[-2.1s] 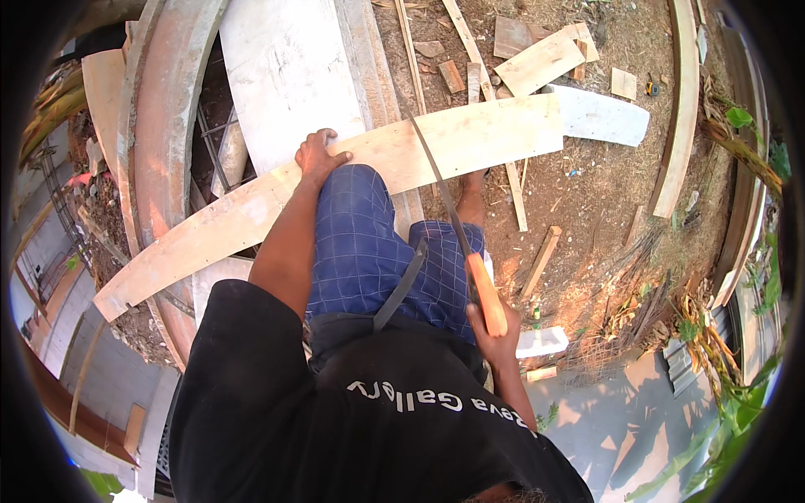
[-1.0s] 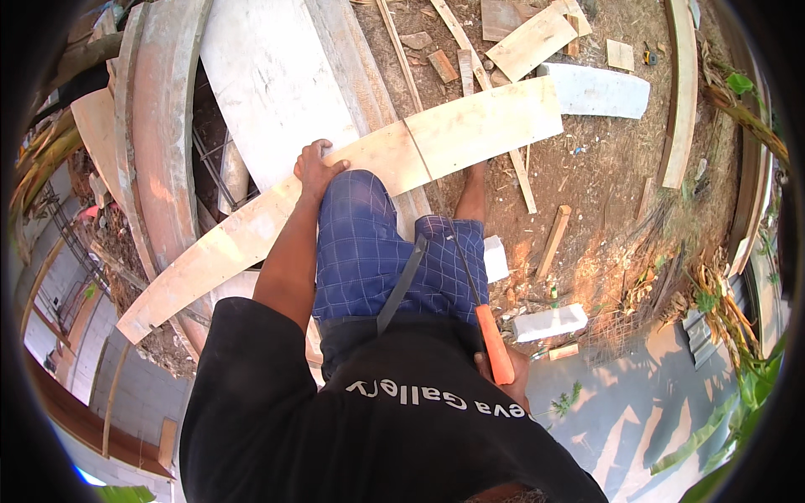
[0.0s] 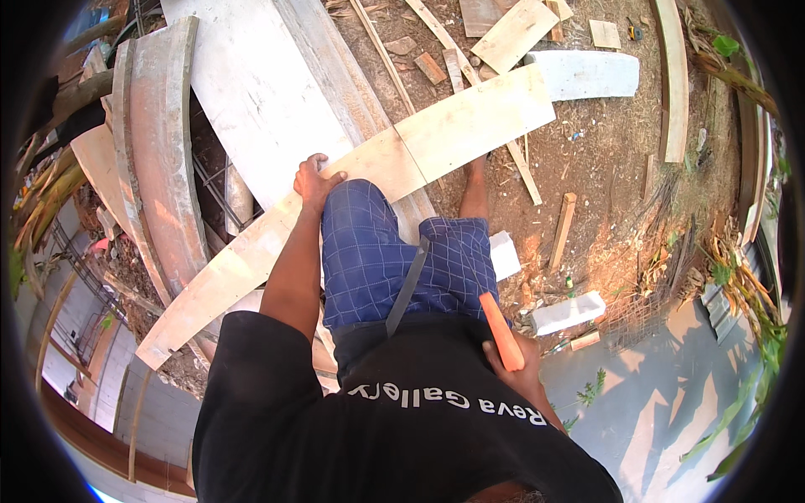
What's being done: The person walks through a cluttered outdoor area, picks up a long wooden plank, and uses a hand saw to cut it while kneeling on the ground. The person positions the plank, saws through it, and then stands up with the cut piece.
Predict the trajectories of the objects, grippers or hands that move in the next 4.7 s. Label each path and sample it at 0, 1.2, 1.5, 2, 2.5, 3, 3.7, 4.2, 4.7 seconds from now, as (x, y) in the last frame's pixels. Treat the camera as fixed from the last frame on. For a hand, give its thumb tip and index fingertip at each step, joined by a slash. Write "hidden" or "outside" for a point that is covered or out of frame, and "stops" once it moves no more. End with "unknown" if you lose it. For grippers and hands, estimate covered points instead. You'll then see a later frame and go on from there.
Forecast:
hand saw with orange handle: (469, 262) (412, 145) (480, 276) (476, 272) (472, 262) (468, 257) (449, 212) (459, 238) (468, 255)
right hand: (484, 347)/(488, 321) (444, 236)/(450, 227) (489, 342)/(494, 325) (487, 338)/(490, 317) (486, 330)/(490, 315) (479, 326)/(484, 309) (466, 281)/(471, 269) (473, 312)/(478, 295) (484, 325)/(487, 307)

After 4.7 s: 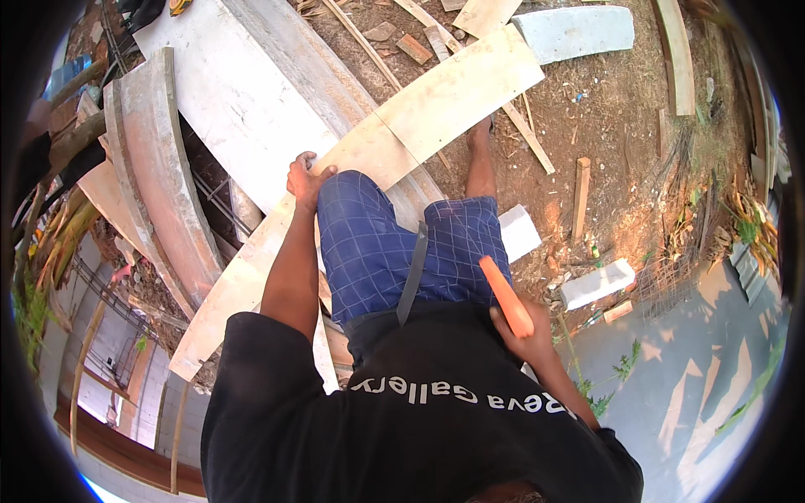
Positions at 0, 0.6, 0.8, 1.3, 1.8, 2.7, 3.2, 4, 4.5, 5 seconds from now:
hand saw with orange handle: (464, 233) (414, 154) (436, 193) (434, 186) (440, 193) (420, 155) (455, 161) (575, 224) (498, 212) (430, 220)
long pale wooden plank: (326, 171) (327, 167) (325, 169) (327, 168) (327, 168) (338, 157) (271, 228) (292, 214) (287, 224) (306, 205)
left hand: (334, 170)/(312, 158) (336, 167)/(313, 154) (334, 169)/(312, 157) (334, 168)/(312, 155) (334, 167)/(311, 153) (329, 165)/(309, 151) (329, 162)/(308, 148) (313, 165)/(298, 166) (326, 172)/(305, 161) (330, 172)/(314, 162)
right hand: (488, 306)/(491, 286) (449, 231)/(457, 224) (463, 263)/(471, 249) (459, 258)/(468, 246) (465, 265)/(473, 255) (440, 227)/(448, 214) (459, 209)/(465, 202) (575, 272)/(577, 277) (520, 297)/(528, 291) (456, 287)/(465, 276)

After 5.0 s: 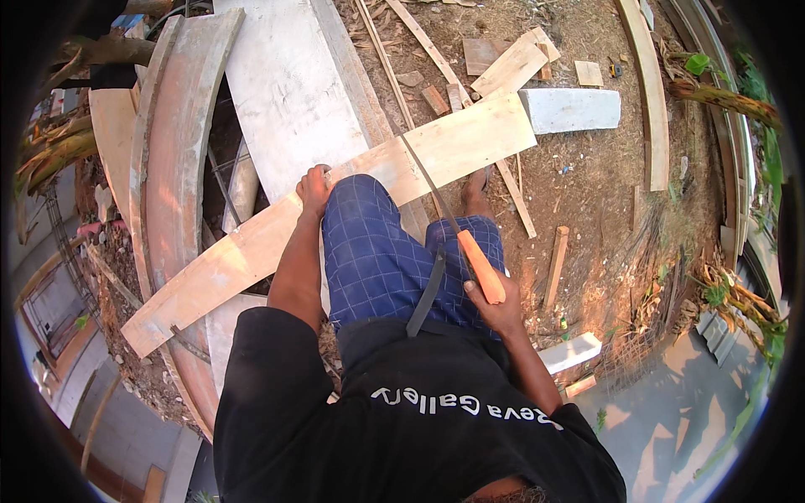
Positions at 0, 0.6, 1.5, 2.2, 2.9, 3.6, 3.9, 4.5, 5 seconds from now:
hand saw with orange handle: (449, 216) (423, 203) (467, 231) (418, 151) (429, 171) (468, 247) (421, 155) (455, 228) (452, 214)
long pale wooden plank: (308, 207) (305, 210) hidden hidden hidden (338, 187) stops
right hand: (466, 284)/(473, 277) (441, 267)/(447, 257) (491, 298)/(497, 295) (434, 206)/(441, 207) (445, 231)/(453, 225) (478, 311)/(482, 295) (435, 215)/(445, 214) (467, 293)/(473, 279) (466, 280)/(471, 262)

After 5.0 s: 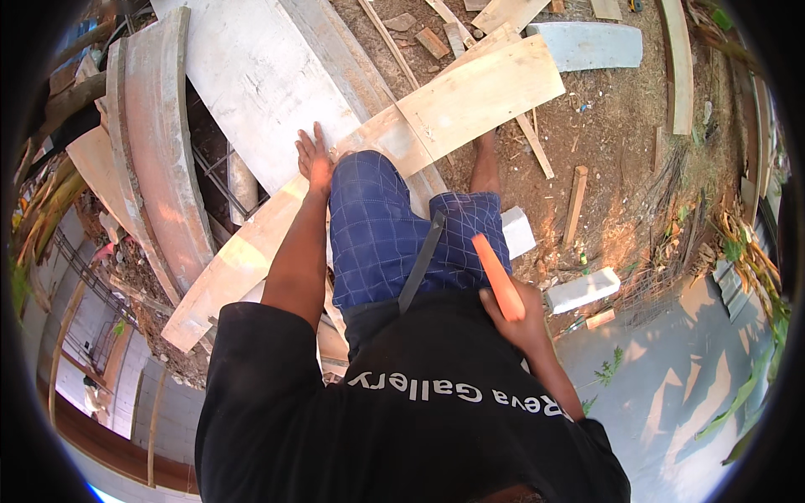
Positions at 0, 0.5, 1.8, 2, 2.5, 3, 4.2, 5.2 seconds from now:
hand saw with orange handle: (462, 211) (461, 208) (433, 157) (442, 174) (438, 167) (436, 163) (489, 275) (494, 274)
right hand: (476, 286)/(481, 263) (475, 282)/(483, 267) (457, 238)/(464, 229) (460, 247)/(470, 239) (456, 244)/(465, 234) (458, 240)/(465, 227) (498, 335)/(503, 316) (503, 338)/(508, 324)

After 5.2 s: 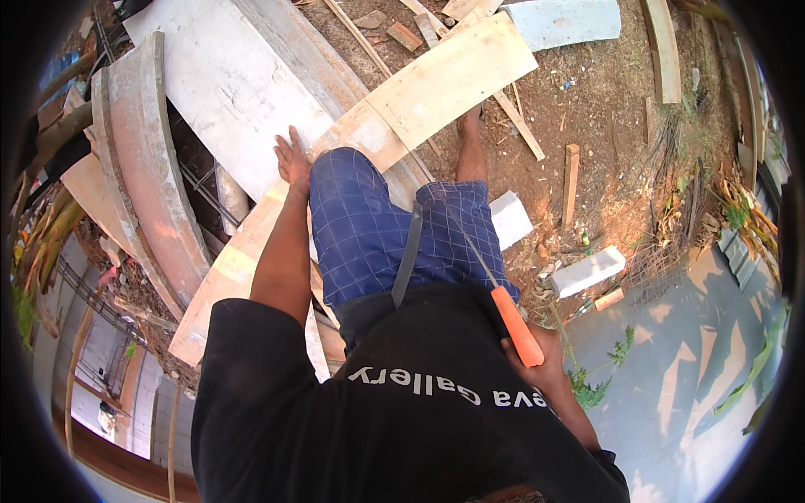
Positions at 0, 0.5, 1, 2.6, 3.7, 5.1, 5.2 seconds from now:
hand saw with orange handle: (478, 257) (482, 259) (481, 264) (438, 191) (530, 172) (434, 208) (429, 203)
long pale wooden plank: hidden hidden hidden hidden (272, 217) (319, 162) (321, 161)
right hand: (494, 323)/(499, 308) (500, 336)/(504, 316) (497, 339)/(501, 319) (464, 256)/(467, 240) (549, 246)/(555, 250) (467, 271)/(473, 259) (459, 272)/(466, 260)

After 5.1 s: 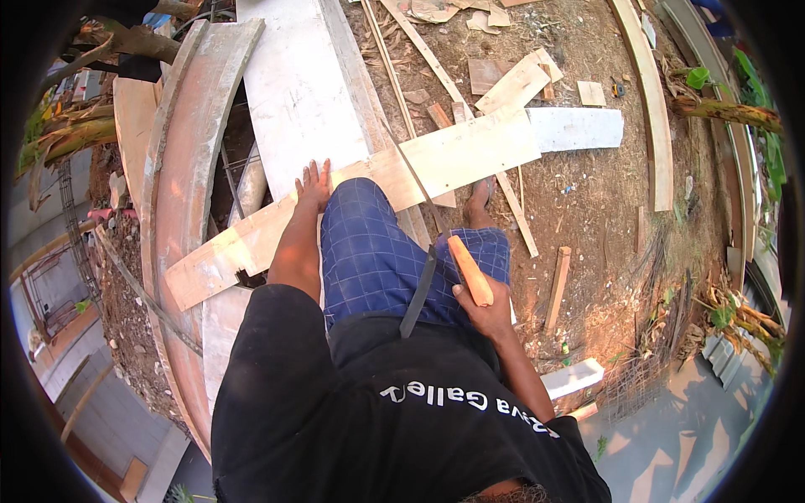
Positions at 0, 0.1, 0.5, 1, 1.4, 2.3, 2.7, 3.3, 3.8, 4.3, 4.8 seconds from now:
hand saw with orange handle: (439, 224) (435, 219) (433, 238) (429, 238) (408, 191) (397, 150) (410, 185) (396, 147) (406, 167) (411, 173) (408, 176)
long pale wooden plank: (340, 191) (342, 191) (338, 203) (339, 203) hidden hidden (358, 191) stops
right hand: (456, 289)/(464, 281) (450, 287)/(457, 280) (444, 310)/(456, 306) (437, 309)/(447, 301) (421, 251)/(430, 249) (399, 206)/(415, 212) (413, 247)/(424, 245) (404, 205)/(416, 210) (412, 226)/(424, 233) (416, 233)/(429, 237) (413, 237)/(423, 236)

